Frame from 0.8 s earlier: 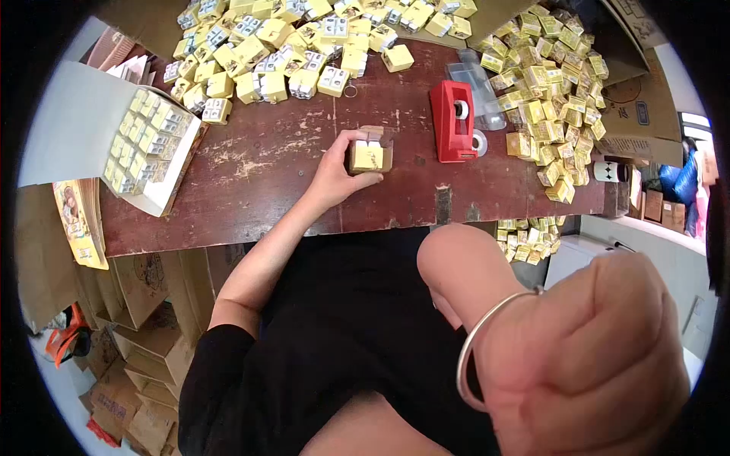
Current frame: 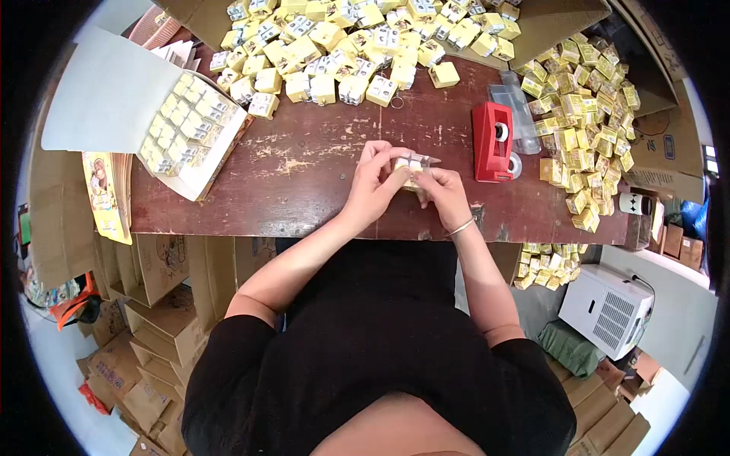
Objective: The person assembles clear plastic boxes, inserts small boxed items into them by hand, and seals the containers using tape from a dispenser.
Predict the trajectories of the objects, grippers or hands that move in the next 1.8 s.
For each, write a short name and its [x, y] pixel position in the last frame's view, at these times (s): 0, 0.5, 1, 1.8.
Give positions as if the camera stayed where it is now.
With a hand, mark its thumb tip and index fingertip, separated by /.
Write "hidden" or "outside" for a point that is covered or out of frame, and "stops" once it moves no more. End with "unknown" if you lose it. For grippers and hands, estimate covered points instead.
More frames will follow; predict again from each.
clear plastic box with small yellow boxes inside: [412, 171] [431, 178] [450, 196] [470, 190]
left hand: [410, 177]/[407, 156] [436, 182]/[441, 159] [456, 181]/[462, 169] [467, 211]/[472, 173]
right hand: [415, 174]/[420, 194] [408, 191]/[438, 149] [425, 198]/[460, 158] [472, 218]/[495, 182]

